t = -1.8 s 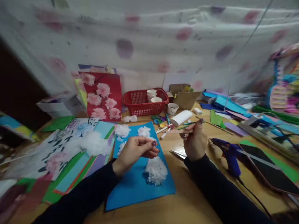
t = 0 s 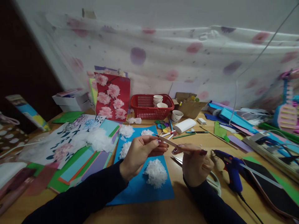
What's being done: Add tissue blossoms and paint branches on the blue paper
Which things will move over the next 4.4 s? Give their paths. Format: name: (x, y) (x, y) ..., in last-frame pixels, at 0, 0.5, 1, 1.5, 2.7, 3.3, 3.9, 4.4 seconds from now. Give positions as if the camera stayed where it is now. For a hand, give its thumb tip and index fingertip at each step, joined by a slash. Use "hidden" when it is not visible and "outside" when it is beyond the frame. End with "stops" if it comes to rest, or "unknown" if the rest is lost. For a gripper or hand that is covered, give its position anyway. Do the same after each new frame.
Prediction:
wooden craft stick tool: (175, 145) (183, 135) (177, 162) (170, 163) (175, 162) (170, 165) (171, 165) (162, 146)
small white tissue piece: hidden hidden hidden hidden hidden (106, 141) (102, 137) (147, 144)
left hand: (164, 140)/(163, 141) (153, 131)/(151, 135) (186, 124)/(186, 122) (177, 113)/(176, 117) (169, 118)/(165, 121) (109, 146)/(112, 142) (111, 139)/(107, 141) (145, 143)/(145, 143)
right hand: (201, 149)/(181, 149) (192, 126)/(190, 139) (176, 137)/(177, 153) (169, 138)/(172, 154) (171, 138)/(175, 152) (165, 139)/(169, 155) (165, 140)/(170, 154) (174, 134)/(164, 144)

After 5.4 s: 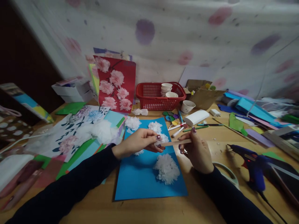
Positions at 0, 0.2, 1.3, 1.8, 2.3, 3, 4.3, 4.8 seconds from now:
wooden craft stick tool: (178, 142) (178, 141) (185, 141) (186, 140) (181, 144) (184, 146) (183, 144) (179, 143)
small white tissue piece: (159, 143) (159, 143) (162, 140) (163, 140) (166, 146) (169, 146) hidden hidden
left hand: (165, 141)/(161, 142) (165, 145)/(160, 141) (164, 140)/(163, 141) (162, 142)/(160, 139) (163, 147)/(163, 148) (165, 145)/(164, 147) (153, 167)/(153, 138) (117, 124)/(117, 123)
right hand: (192, 128)/(180, 141) (192, 128)/(180, 140) (200, 128)/(188, 140) (202, 128)/(188, 139) (191, 130)/(182, 143) (192, 134)/(181, 146) (196, 132)/(184, 143) unknown

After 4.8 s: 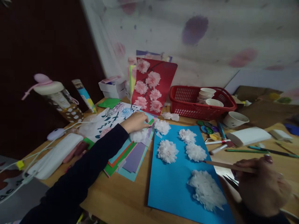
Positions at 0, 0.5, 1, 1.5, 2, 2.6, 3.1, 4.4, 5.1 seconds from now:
wooden craft stick tool: (231, 168) (226, 165) (220, 163) (223, 168) (227, 166) (231, 167) (226, 170) (224, 167) (235, 172)
small white tissue piece: hidden (159, 131) (189, 153) (193, 161) (195, 162) (197, 163) (201, 171) (203, 166) (210, 165)
left hand: (149, 126)/(147, 124) (158, 130)/(158, 128) (191, 152)/(192, 147) (191, 159)/(197, 153) (198, 167)/(197, 155) (198, 168)/(197, 155) (200, 173)/(201, 160) (206, 168)/(203, 147) (200, 159)/(211, 148)

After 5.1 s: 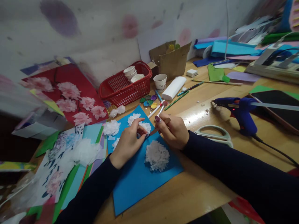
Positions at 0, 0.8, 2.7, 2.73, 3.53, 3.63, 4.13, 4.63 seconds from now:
wooden craft stick tool: (156, 131) (153, 130) (155, 129) (154, 129) (154, 131) (154, 132) (158, 125) (159, 127)
small white tissue piece: hidden hidden (100, 145) (107, 145) (135, 143) stops
left hand: (144, 134)/(146, 120) (131, 145)/(135, 130) (96, 143)/(101, 138) (102, 143)/(106, 139) (135, 144)/(135, 137) (135, 142)/(135, 137) (134, 147)/(133, 133) (135, 148)/(132, 130)
right hand: (158, 119)/(157, 128) (155, 118)/(155, 126) (161, 115)/(159, 130) (161, 115)/(158, 130) (159, 116)/(157, 129) (158, 116)/(156, 129) (164, 110)/(163, 123) (164, 111)/(165, 123)

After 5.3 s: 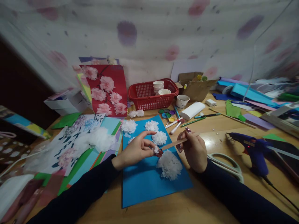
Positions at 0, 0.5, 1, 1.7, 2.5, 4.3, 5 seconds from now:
wooden craft stick tool: (178, 142) (176, 142) (175, 139) (181, 137) (175, 140) (180, 139) (180, 141)
small white tissue piece: (157, 150) (157, 150) (157, 145) (164, 141) hidden hidden hidden
left hand: (158, 154)/(156, 135) (159, 150)/(155, 134) (157, 146)/(153, 132) (160, 142)/(163, 129) (160, 149)/(156, 131) (93, 127)/(98, 124) (102, 132)/(99, 131)

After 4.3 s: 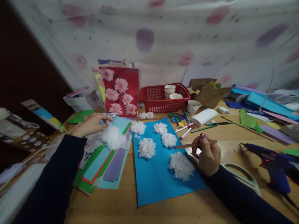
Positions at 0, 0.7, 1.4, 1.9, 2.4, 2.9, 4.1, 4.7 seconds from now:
wooden craft stick tool: (192, 145) (193, 146) (194, 145) (188, 147) (187, 150) (188, 149) (191, 145) (189, 145)
small white tissue piece: hidden (113, 132) (126, 125) (169, 150) (171, 153) (174, 156) (174, 151) (173, 147)
left hand: (107, 125)/(111, 123) (114, 130)/(112, 130) (127, 129)/(127, 127) (172, 149)/(169, 146) (172, 151)/(173, 150) (180, 155)/(175, 154) (178, 153)/(173, 154) (177, 147)/(173, 150)
right hand: (201, 134)/(194, 145) (202, 136)/(195, 149) (203, 135)/(196, 145) (200, 135)/(194, 146) (198, 136)/(193, 148) (198, 135)/(193, 146) (202, 132)/(200, 142) (201, 133)/(197, 142)

